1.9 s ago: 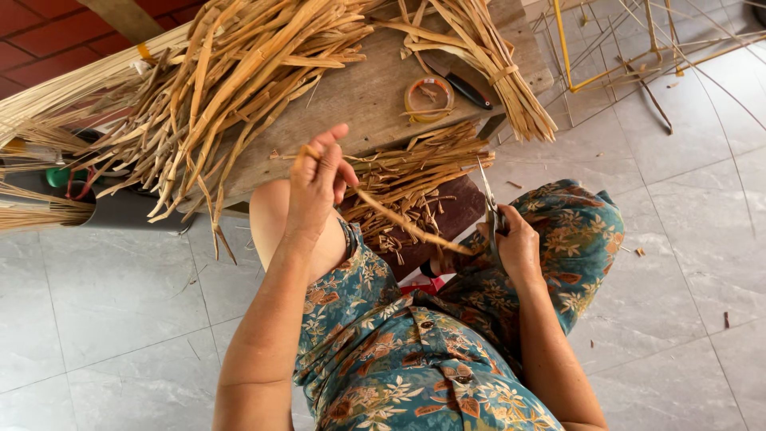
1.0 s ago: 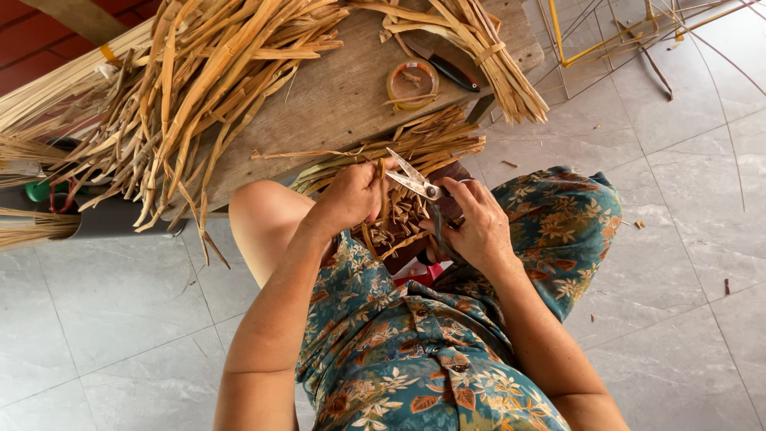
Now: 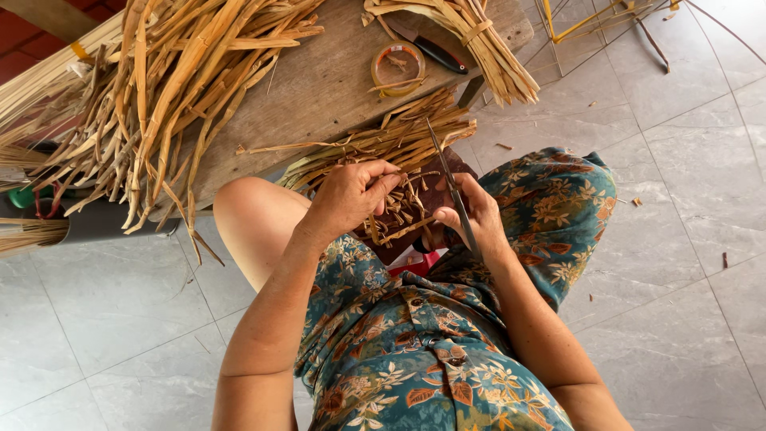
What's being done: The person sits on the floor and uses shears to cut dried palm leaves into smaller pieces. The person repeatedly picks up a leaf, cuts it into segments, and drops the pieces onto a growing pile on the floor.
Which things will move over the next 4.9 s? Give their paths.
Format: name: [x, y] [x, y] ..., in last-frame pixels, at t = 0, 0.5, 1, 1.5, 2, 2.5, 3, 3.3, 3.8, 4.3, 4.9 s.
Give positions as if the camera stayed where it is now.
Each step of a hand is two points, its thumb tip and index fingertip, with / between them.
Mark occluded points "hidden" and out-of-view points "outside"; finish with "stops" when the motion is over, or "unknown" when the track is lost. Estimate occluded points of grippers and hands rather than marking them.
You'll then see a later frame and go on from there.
large metal shears: [452, 186] [441, 194] [422, 188] [423, 174] [467, 159] [472, 170] [479, 179] [480, 174] [500, 160] [497, 166] [483, 171]
dried palm leaf strip: [372, 223] [363, 187] [242, 165] [295, 146] [340, 130] hidden hidden hidden hidden hidden hidden
dried palm leaf strip: hidden hidden hidden hidden hidden hidden hidden [399, 181] [405, 204] [387, 211] [408, 199]
left hand: [399, 180]/[400, 180] [362, 152]/[375, 159] [162, 145]/[127, 129] [334, 160]/[315, 132] [335, 149]/[336, 138] unknown
right hand: [433, 212]/[442, 190] [412, 218]/[421, 195] [416, 212]/[424, 194] [431, 200]/[434, 168] [450, 179]/[464, 162] [457, 180]/[466, 171] [466, 176]/[469, 174] [462, 176]/[470, 169] [459, 171]/[478, 148] [446, 189]/[471, 154] [437, 189]/[463, 158]

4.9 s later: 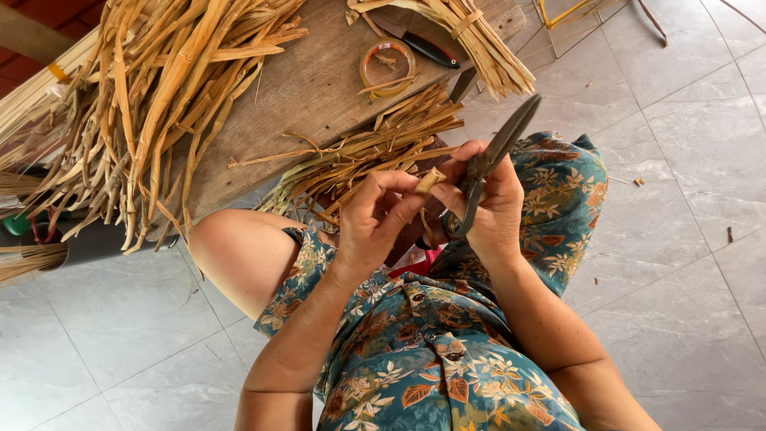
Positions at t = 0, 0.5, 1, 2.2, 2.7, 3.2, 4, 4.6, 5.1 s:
large metal shears: [481, 168] [443, 183] [430, 193] [647, 151] [504, 164] [458, 181] [493, 158] stops
dried palm leaf strip: [407, 201] [400, 223] [405, 226] [473, 211] [348, 198] [376, 220] [320, 183] [278, 115] [158, 113]
left hand: [421, 200]/[411, 180] [402, 186]/[399, 175] [400, 184]/[398, 181] [390, 184]/[419, 183] [347, 153]/[363, 145] [390, 186]/[394, 176] [369, 182]/[366, 170] [288, 132]/[283, 126] [261, 37]/[241, 16]
right hand: [436, 188]/[461, 156] [416, 222]/[437, 168] [406, 232]/[434, 177] [588, 168]/[599, 147] [480, 191]/[504, 157] [445, 215]/[455, 179] [480, 161]/[472, 161] stops

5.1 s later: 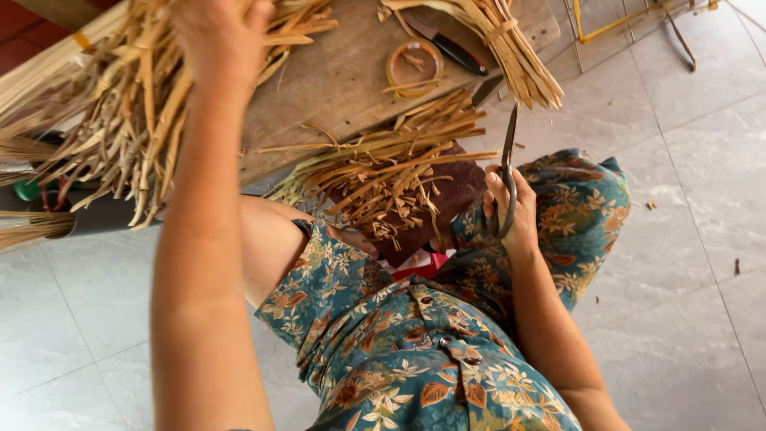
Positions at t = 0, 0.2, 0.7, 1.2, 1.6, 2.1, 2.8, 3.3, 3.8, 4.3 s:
large metal shears: [505, 170] [511, 167] [514, 170] [551, 155] [520, 163] [463, 204] [464, 204] [512, 192] [690, 189] [527, 177]
dried palm leaf strip: [180, 93] [125, 53] stops
dried palm leaf strip: hidden hidden [419, 158] [429, 200] [425, 230] [424, 242] [426, 254] [460, 217] [475, 216] [379, 210]
left hand: [288, 25]/[271, 3] [399, 128]/[398, 125] [437, 163]/[430, 159] [440, 209]/[438, 193] [449, 208]/[456, 192] [436, 196]/[435, 186] [447, 198]/[441, 192] [459, 221]/[461, 212] [379, 177]/[396, 164] [363, 162]/[374, 149]
right hand: [490, 173]/[486, 170] [495, 172]/[490, 167] [491, 178]/[498, 165] [501, 174]/[532, 141] [469, 197]/[496, 153] [432, 247]/[465, 187] [435, 236]/[460, 197] [476, 211]/[486, 195] [642, 200]/[644, 189] [506, 198]/[525, 164]

